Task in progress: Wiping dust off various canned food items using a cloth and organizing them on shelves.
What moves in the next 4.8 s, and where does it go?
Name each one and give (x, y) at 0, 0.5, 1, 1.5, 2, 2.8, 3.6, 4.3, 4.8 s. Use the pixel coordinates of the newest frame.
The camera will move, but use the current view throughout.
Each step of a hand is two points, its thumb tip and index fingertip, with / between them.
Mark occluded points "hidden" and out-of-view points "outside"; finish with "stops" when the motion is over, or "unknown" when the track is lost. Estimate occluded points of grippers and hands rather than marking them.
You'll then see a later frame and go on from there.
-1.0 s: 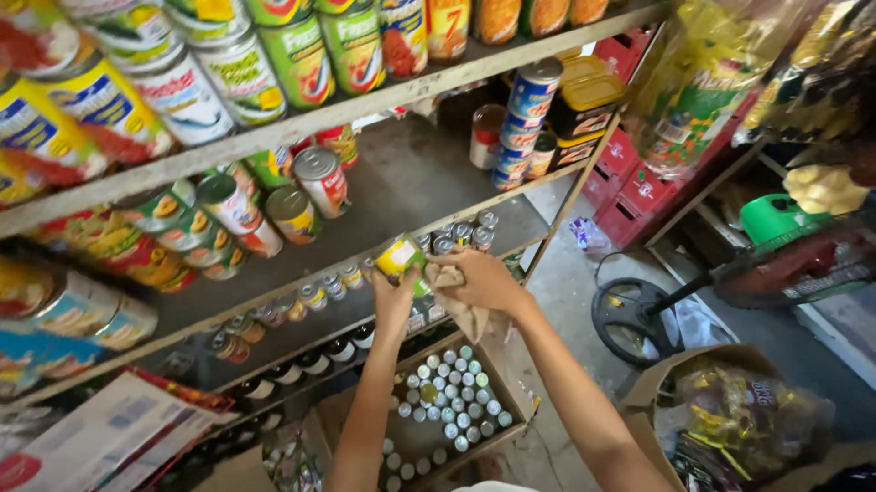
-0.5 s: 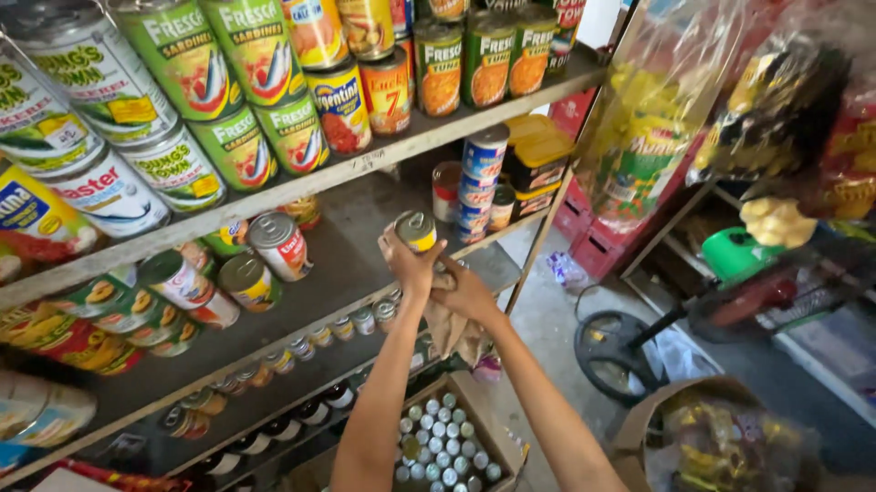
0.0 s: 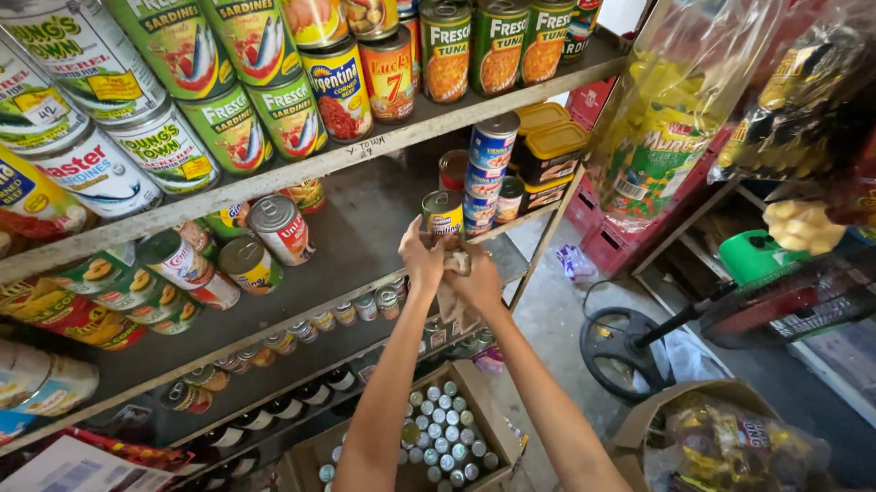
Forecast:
white labeled can with green top: (174, 258) (174, 258) (174, 258) (187, 251) (200, 250) (333, 347) (344, 382) (352, 411) (374, 385)
beige wiping cloth: (454, 290) (454, 293) (445, 295) (297, 315) (247, 334) (387, 336) (356, 401) (409, 388) (386, 385)
left hand: (445, 239)/(422, 215) (435, 229)/(428, 213) (436, 229)/(437, 210) (229, 279)/(217, 268) (218, 270)/(164, 251) (356, 357)/(327, 329) (380, 395)/(346, 376) (347, 385)/(330, 376) (340, 364)/(380, 353)
right hand: (441, 269)/(457, 234) (438, 264)/(443, 225) (430, 259)/(437, 227) (275, 295)/(272, 251) (206, 299)/(197, 231) (390, 341)/(386, 302) (364, 419)/(356, 400) (416, 380)/(408, 363) (390, 405)/(377, 374)

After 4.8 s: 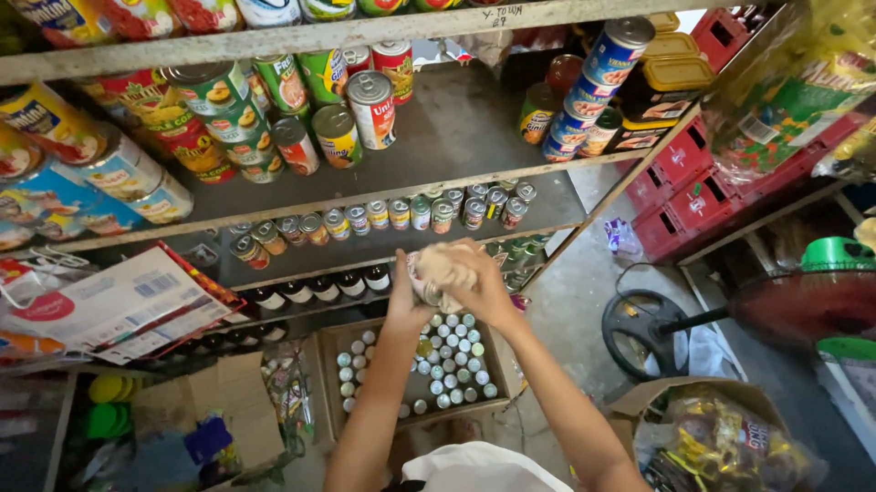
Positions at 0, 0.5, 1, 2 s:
white labeled can with green top: (422, 279) (428, 264) (443, 256) hidden
beige wiping cloth: (446, 271) (483, 263) (510, 251) (417, 261)
left hand: (397, 251)/(435, 251) (404, 248)/(437, 243) (411, 237)/(444, 231) (382, 248)/(419, 242)
right hand: (445, 290)/(441, 257) (481, 291)/(465, 273) (494, 279)/(483, 252) (400, 273)/(423, 227)

